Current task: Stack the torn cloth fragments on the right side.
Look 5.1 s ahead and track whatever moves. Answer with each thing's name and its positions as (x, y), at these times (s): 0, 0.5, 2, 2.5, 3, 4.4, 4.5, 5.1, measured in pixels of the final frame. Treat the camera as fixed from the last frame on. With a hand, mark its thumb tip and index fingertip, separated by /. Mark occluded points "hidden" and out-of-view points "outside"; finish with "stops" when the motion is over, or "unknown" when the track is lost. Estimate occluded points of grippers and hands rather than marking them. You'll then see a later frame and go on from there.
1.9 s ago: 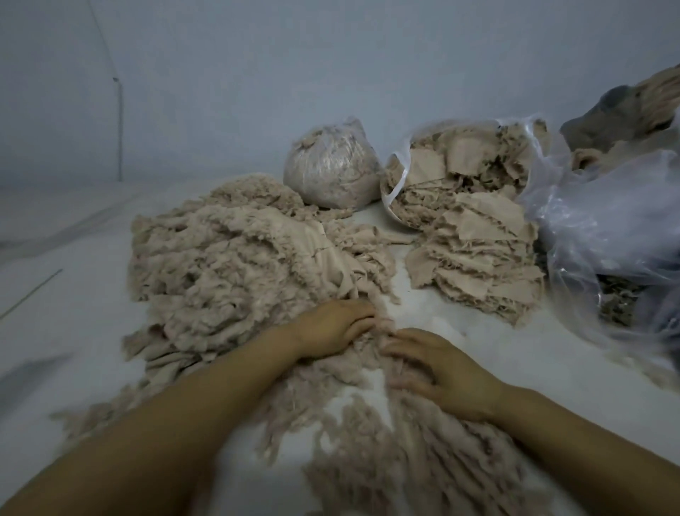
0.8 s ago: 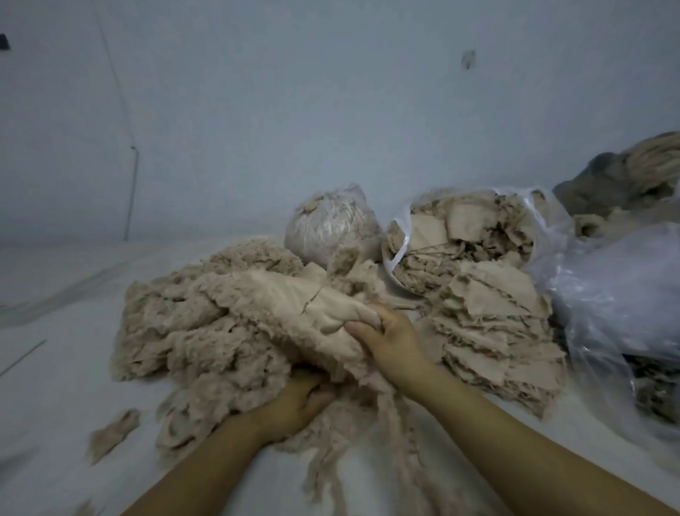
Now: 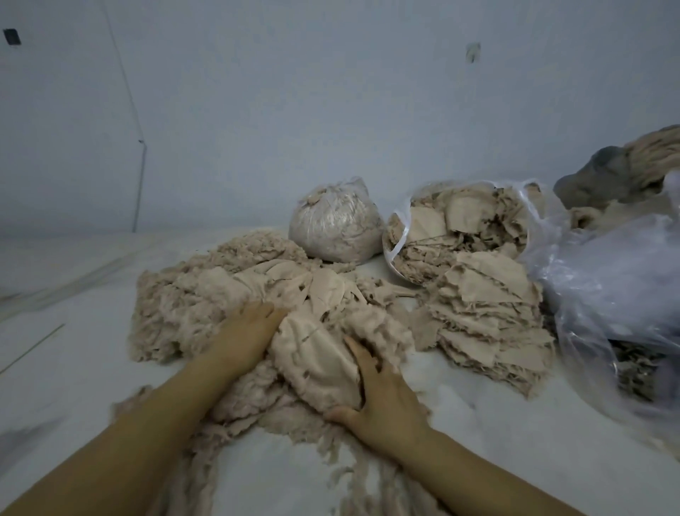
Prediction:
large beige furry fabric sheet: (260, 309) (266, 314) (259, 329) (266, 325) (273, 323) (269, 333) (267, 333) (263, 330)
beige cloth fragment: hidden hidden (358, 412) (418, 369) (424, 381) (453, 357) (489, 356) (521, 360)
left hand: (274, 332)/(286, 308) (286, 387)/(301, 372) (312, 360)/(323, 348) (357, 367)/(348, 392) (426, 389)/(416, 374) (425, 384)/(415, 377) (424, 408)/(418, 412) (375, 368)/(369, 389)
right hand: (322, 408)/(346, 330) (379, 394)/(396, 323) (385, 392)/(397, 407) (447, 346)/(458, 361) (430, 348)/(417, 361) (481, 328)/(479, 344) (516, 330)/(522, 324) (379, 349)/(387, 370)

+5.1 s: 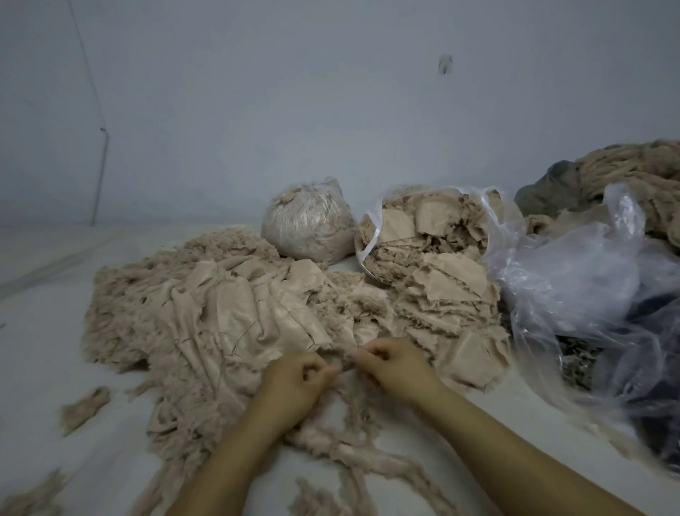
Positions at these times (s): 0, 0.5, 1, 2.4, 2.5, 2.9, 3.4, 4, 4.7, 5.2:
beige cloth fragment: hidden (327, 336) (333, 343) (386, 387) (352, 369) (366, 387) (363, 390) (337, 383) (372, 416) (459, 365)
left hand: (342, 365)/(335, 386) (302, 352)/(302, 325) (329, 357)/(336, 359) (375, 347)/(385, 365) (347, 334)/(357, 348) (352, 333)/(354, 359) (365, 353)/(371, 365) (336, 339)/(340, 354) (384, 359)/(390, 388) (337, 341)/(339, 372)
right hand: (346, 346)/(354, 367) (363, 337)/(359, 326) (352, 340)/(335, 339) (419, 344)/(418, 358) (429, 345)/(434, 363) (389, 363)/(405, 384) (391, 361)/(401, 416) (375, 413)/(387, 413) (378, 363)/(389, 383) (466, 319)/(459, 328)

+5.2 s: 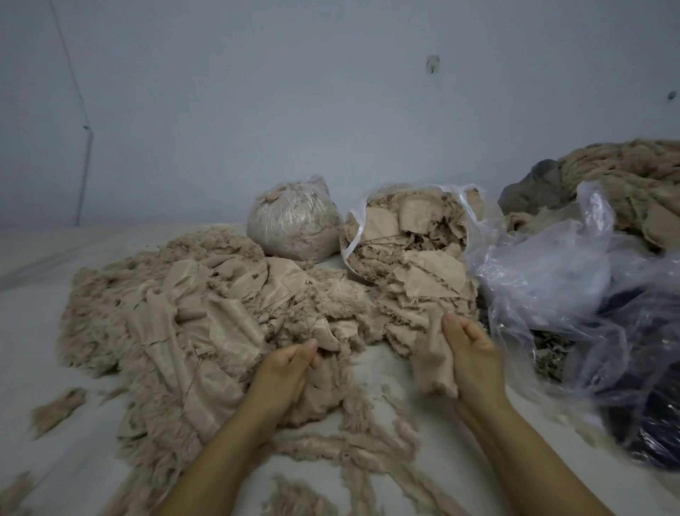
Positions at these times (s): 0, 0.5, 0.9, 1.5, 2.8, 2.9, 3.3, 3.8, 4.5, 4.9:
beige cloth fragment: (433, 359) (453, 355) (453, 355) (453, 355) hidden hidden hidden hidden hidden hidden
beige cloth fragment: hidden (315, 395) (319, 397) (360, 407) (435, 353) stops
beige cloth fragment: hidden hidden hidden hidden (336, 359) (335, 370) (348, 380) (339, 373) (329, 368) (354, 392)
left hand: (315, 337)/(317, 368) (311, 360)/(312, 360) (324, 344)/(327, 339) (362, 350)/(366, 358) (326, 368)/(323, 330) (320, 366)/(330, 328) (320, 379)/(335, 368) (277, 354)/(295, 352) (315, 358)/(323, 363) (287, 343)/(294, 348)
right hand: (441, 314)/(434, 323) (367, 359)/(363, 363) (326, 362)/(321, 366) (364, 342)/(348, 356) (354, 341)/(352, 351) (351, 350)/(351, 362) (375, 349)/(368, 362) (356, 359)/(359, 368) (319, 389)/(344, 342) (364, 356)/(364, 365)

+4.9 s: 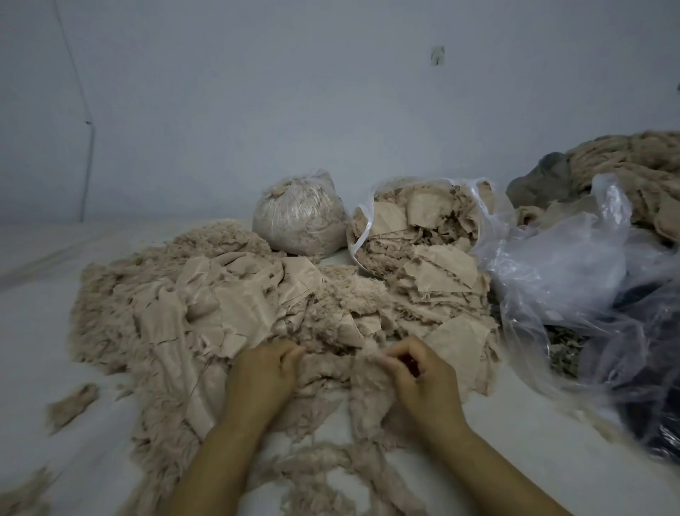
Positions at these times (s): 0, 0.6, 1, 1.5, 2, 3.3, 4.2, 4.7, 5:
beige cloth fragment: (370, 392) (361, 383) (348, 409) (362, 435) (362, 420) (465, 350) (465, 350) hidden hidden
beige cloth fragment: hidden hidden hidden hidden hidden (367, 377) (383, 362) (438, 347) (454, 358)
left hand: (298, 341)/(305, 347) (360, 352)/(372, 368) (354, 382)/(358, 364) (345, 352)/(351, 357) (352, 339)/(361, 360) (371, 383)/(360, 343) (355, 370)/(353, 345) (327, 386)/(330, 366) (343, 378)/(354, 376)
right hand: (378, 355)/(378, 363) (353, 376)/(353, 354) (360, 352)/(368, 390) (346, 378)/(355, 395) (362, 363)/(357, 373) (371, 337)/(368, 363) (381, 348)/(377, 364) (465, 328)/(477, 311) (331, 390)/(334, 365)

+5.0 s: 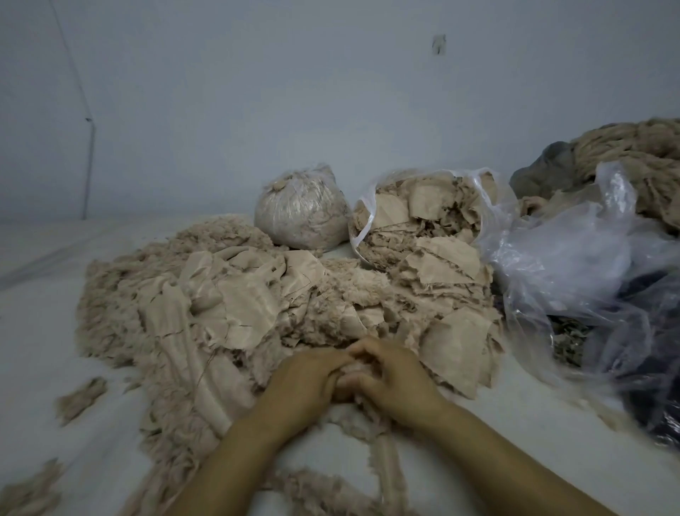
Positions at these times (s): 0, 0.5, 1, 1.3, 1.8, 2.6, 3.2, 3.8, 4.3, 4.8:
beige cloth fragment: (353, 372) (364, 383) (341, 378) (348, 372) (341, 367) (288, 355) (373, 350) (445, 328) stops
left hand: (346, 368)/(356, 366) (362, 366)/(357, 339) (342, 338)/(346, 354) (321, 322)/(333, 352) (316, 322)/(334, 331) (279, 309)/(296, 316) (301, 322)/(315, 343) (285, 389)/(294, 347) (310, 333)/(299, 348) (323, 372)/(316, 318)
right hand: (333, 380)/(336, 356) (371, 334)/(356, 352) (334, 373)/(344, 352) (387, 338)/(374, 358) (366, 338)/(375, 365) (346, 395)/(337, 373) (393, 320)/(388, 332) (347, 382)/(378, 412) (346, 342)/(331, 377) (380, 328)/(369, 322)

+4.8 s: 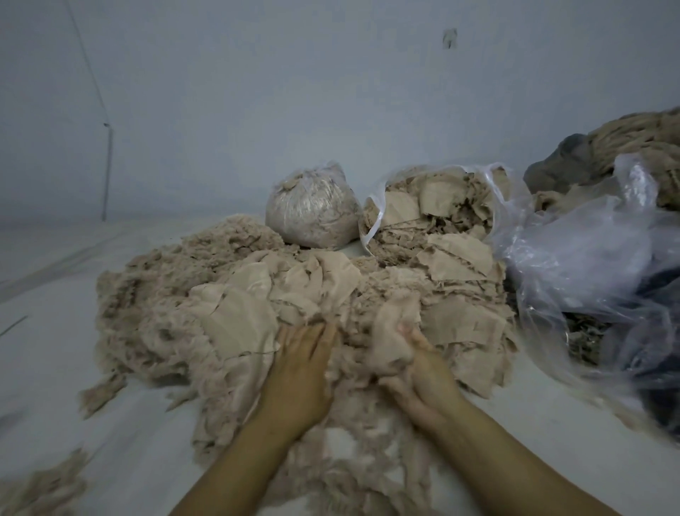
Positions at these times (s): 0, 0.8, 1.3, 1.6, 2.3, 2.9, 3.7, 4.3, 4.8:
beige cloth fragment: (393, 332) (377, 373) (436, 335) (462, 319) stops
beige cloth fragment: hidden hidden hidden hidden hidden hidden hidden (374, 336) (363, 355)
left hand: (335, 369)/(328, 315) (390, 362)/(376, 337) (357, 342)/(361, 365) (369, 344)/(375, 332) (347, 346)/(346, 318) (356, 321)/(353, 295) (374, 352)/(369, 353) (358, 358)/(375, 332) (371, 322)/(352, 299)
right hand: (392, 325)/(380, 319) (374, 346)/(362, 346) (451, 302)/(449, 311) (398, 301)/(406, 275) (374, 309)/(360, 337) (365, 341)/(362, 324) (374, 337)/(367, 330) (370, 328)/(360, 317) (360, 336)/(349, 326)

